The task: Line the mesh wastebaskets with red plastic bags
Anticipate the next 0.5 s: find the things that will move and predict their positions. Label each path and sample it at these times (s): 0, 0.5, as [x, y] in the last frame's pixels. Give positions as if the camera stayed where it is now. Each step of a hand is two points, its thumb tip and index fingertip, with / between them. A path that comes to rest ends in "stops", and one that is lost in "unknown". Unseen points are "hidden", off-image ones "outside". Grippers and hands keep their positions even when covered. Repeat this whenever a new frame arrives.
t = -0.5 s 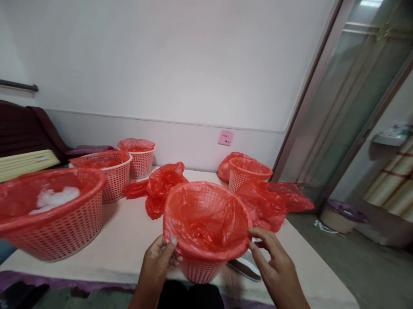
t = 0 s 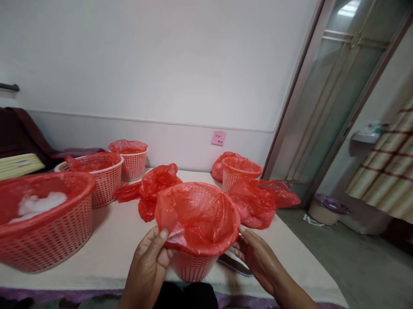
left hand: [170, 228]/[169, 230] [180, 239]/[182, 229]

